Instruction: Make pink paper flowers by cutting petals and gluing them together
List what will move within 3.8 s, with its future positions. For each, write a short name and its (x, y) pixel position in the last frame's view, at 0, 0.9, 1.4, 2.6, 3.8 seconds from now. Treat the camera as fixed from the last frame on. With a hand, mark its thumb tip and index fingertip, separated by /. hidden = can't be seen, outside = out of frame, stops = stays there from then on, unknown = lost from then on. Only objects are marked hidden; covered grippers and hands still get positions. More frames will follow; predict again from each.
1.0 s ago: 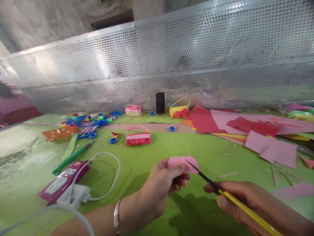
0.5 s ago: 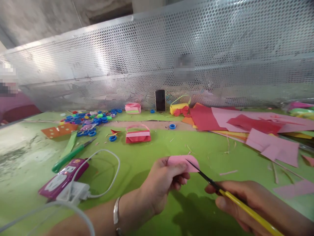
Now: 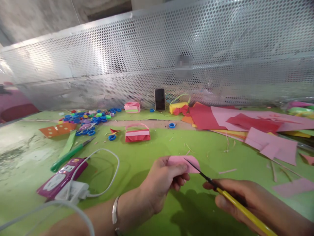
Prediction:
right hand: (207, 201)/(211, 208) (208, 205)/(213, 210) (213, 208)/(214, 209) (210, 205)/(212, 206) (211, 200)/(212, 203)

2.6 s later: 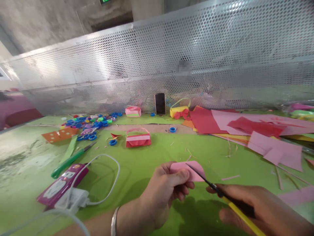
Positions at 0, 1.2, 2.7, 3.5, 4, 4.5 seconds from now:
folded pink paper flower: (189, 170) (191, 170) (189, 167) (215, 203) (214, 192) (203, 192)
scissors with yellow and red handles: (229, 200) (232, 203) hidden (251, 203) hidden hidden
left hand: (195, 171)/(198, 175) (197, 169)/(196, 180) (194, 171)/(192, 178) (203, 204)/(215, 199) (224, 204)/(217, 196) (221, 206)/(215, 205)

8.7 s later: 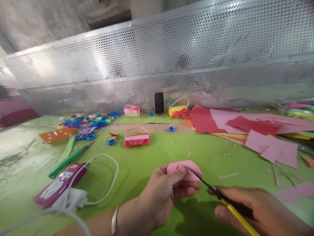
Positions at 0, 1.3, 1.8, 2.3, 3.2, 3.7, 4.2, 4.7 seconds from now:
folded pink paper flower: (187, 170) (190, 174) (190, 176) (191, 175) (194, 177) (196, 178) (205, 193) (205, 191)
scissors with yellow and red handles: hidden hidden hidden (231, 203) (267, 160) stops
left hand: (186, 165)/(198, 173) (191, 168)/(202, 176) (191, 169)/(201, 178) (191, 169)/(202, 176) (193, 175)/(204, 181) (199, 174)/(213, 190) (220, 195)/(221, 210) (215, 189)/(213, 207)

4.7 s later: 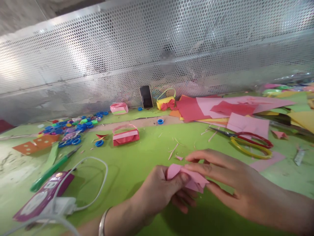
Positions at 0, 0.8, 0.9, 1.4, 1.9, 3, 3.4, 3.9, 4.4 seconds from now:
folded pink paper flower: (189, 178) (191, 180) (191, 181) (186, 178) (190, 177) (192, 177) (198, 170) (199, 187) (200, 183)
left hand: (196, 174)/(197, 190) (200, 185)/(197, 193) (199, 183)/(196, 192) (198, 178)/(192, 188) (204, 190)/(202, 195) (197, 190)/(201, 197) (201, 188)/(196, 187) (196, 204)/(197, 183) (201, 178)/(193, 174)
right hand: (207, 177)/(183, 169) (194, 168)/(194, 182) (194, 169)/(193, 181) (197, 190)/(184, 179) (195, 171)/(197, 187) (191, 168)/(187, 174) (190, 169)/(197, 179) (194, 172)/(184, 171) (202, 168)/(188, 164)

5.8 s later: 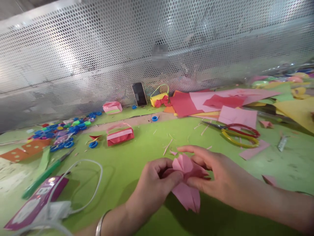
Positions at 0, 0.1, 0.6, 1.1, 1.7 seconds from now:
folded pink paper flower: (187, 179) (184, 177) (179, 171) (180, 167) (179, 165)
left hand: (187, 174)/(184, 174) (186, 172)/(183, 173) (181, 171)/(176, 170) (183, 168)/(176, 173) (185, 176)/(176, 157)
right hand: (186, 176)/(175, 154) (187, 175)/(177, 160) (185, 170)/(188, 177) (185, 168)/(188, 176) (183, 169)/(184, 175)

